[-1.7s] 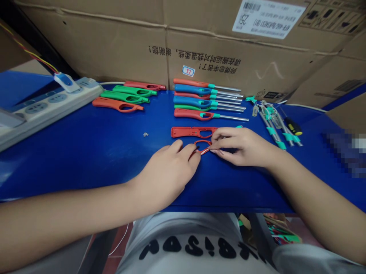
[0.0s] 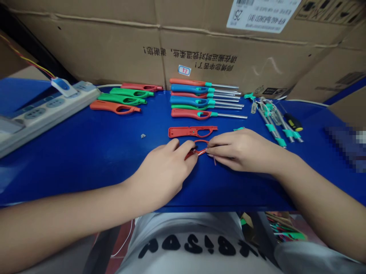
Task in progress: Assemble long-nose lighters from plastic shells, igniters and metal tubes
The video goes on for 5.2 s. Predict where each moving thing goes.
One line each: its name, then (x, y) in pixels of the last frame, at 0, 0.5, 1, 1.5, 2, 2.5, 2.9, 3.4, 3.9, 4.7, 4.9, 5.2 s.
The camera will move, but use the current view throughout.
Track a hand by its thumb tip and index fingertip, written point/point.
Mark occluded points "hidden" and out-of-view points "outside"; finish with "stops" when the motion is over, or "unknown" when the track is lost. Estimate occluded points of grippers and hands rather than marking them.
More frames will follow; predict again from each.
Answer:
left hand: (182, 163)/(195, 156) (182, 163)/(195, 156) (181, 164)/(194, 157) (181, 163)/(194, 157) (182, 159)/(196, 154) (185, 155)/(199, 150) (187, 156)/(202, 148) (186, 155)/(202, 148) (186, 155)/(201, 149) (189, 155)/(201, 148) (190, 154)/(202, 148) (193, 154)/(203, 147)
right hand: (215, 155)/(209, 158) (215, 154)/(205, 156) (216, 154)/(205, 157) (210, 151)/(205, 155) (204, 149)/(203, 152) (207, 151)/(206, 152) (207, 150)/(207, 151) (206, 150)/(207, 152) (204, 151)/(209, 152) (208, 150)/(211, 154) (208, 149)/(211, 153) (212, 147)/(211, 150)

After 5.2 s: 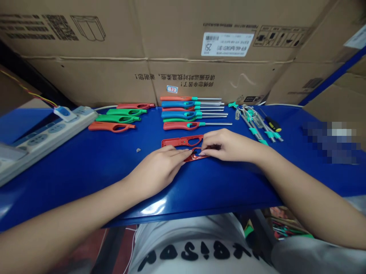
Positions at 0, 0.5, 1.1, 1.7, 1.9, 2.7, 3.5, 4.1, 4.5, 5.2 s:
red lighter shell half with metal tube: (194, 155) (193, 155) (197, 154) (196, 156) (195, 156) (196, 156) (195, 155) (195, 156) (190, 156) (185, 161)
teal plastic trigger: hidden hidden hidden hidden hidden (260, 109) (224, 132) (221, 131) (204, 147) (192, 157)
right hand: (202, 153)/(201, 156) (204, 160)/(201, 161) (257, 123)/(257, 124) (261, 117)/(255, 111) (254, 118)/(248, 109) (255, 113)/(254, 111) (225, 136)/(235, 137) (225, 135)/(228, 137) (213, 149)/(212, 151) (202, 158)/(201, 161)

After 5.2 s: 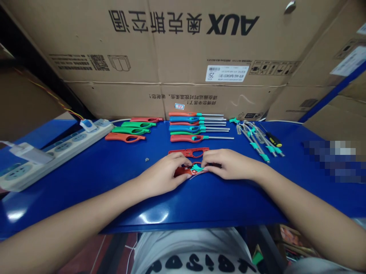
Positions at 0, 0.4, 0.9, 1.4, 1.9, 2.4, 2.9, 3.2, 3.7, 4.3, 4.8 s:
right hand: (206, 169)/(205, 172) (206, 169)/(207, 173) (206, 172)/(205, 175) (205, 169)/(207, 173) (204, 170)/(206, 174) (205, 171)/(204, 175) (205, 170)/(205, 176) (204, 168)/(205, 174) (203, 169)/(205, 172) (200, 170)/(201, 171) (199, 171)/(199, 161)

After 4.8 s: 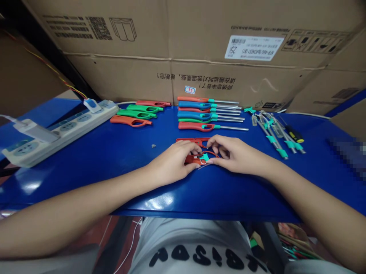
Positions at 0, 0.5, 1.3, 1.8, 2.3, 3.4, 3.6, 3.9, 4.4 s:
red lighter shell half with metal tube: (198, 160) (199, 162) (200, 162) (202, 160) (203, 160) (209, 161) stops
teal plastic trigger: (205, 158) (204, 162) (207, 165) (207, 161) (208, 160) (212, 162) stops
left hand: (199, 165)/(202, 155) (200, 171)/(205, 159) (205, 163)/(201, 166) (203, 158)/(205, 161) (202, 157)/(203, 162) (202, 171)/(215, 159) (198, 171)/(215, 163) (195, 170)/(211, 161) (196, 166)/(213, 160)
right hand: (208, 162)/(208, 152) (210, 166)/(205, 157) (210, 168)/(206, 160) (214, 165)/(205, 157) (215, 165)/(206, 155) (280, 127)/(279, 125) (283, 130)/(284, 132) (279, 131)/(279, 130) (278, 122)/(285, 125)

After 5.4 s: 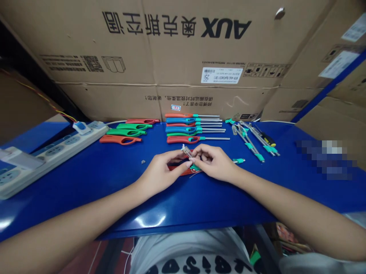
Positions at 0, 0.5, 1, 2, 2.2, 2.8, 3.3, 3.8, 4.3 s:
clear plastic gas tank: (188, 151) (180, 153) (185, 152) (189, 156) (189, 156) (191, 160) (187, 163) stops
left hand: (192, 164)/(194, 157) (187, 151)/(185, 157) (194, 157)/(185, 160) (195, 160)/(187, 165) (195, 161)/(188, 165) (196, 167)/(191, 167) (193, 168)/(188, 166) (192, 164)/(189, 162) (192, 165)/(190, 162)
right hand: (190, 161)/(193, 160) (197, 177)/(194, 173) (198, 177)/(194, 175) (201, 171)/(196, 170) (201, 171)/(196, 169) (200, 169)/(198, 169) (199, 166)/(196, 165) (198, 160)/(199, 163) (198, 160)/(199, 163)

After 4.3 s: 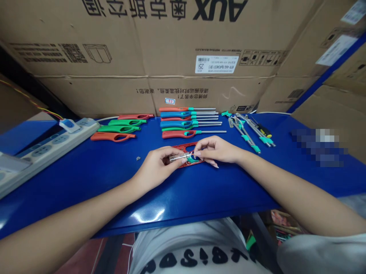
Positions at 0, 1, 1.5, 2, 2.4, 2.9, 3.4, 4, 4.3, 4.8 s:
clear plastic gas tank: (180, 158) (180, 158) (182, 160) (185, 160) (187, 160) (185, 159) (184, 160) (176, 164) (179, 164) (180, 164)
left hand: (188, 160)/(186, 157) (187, 161)/(188, 157) (189, 163)/(190, 160) (189, 164)/(189, 161) (189, 165)/(190, 162) (190, 163)/(190, 161) (187, 165)/(187, 163) (178, 169)/(178, 165) (180, 166)/(180, 167) (180, 164)/(181, 166)

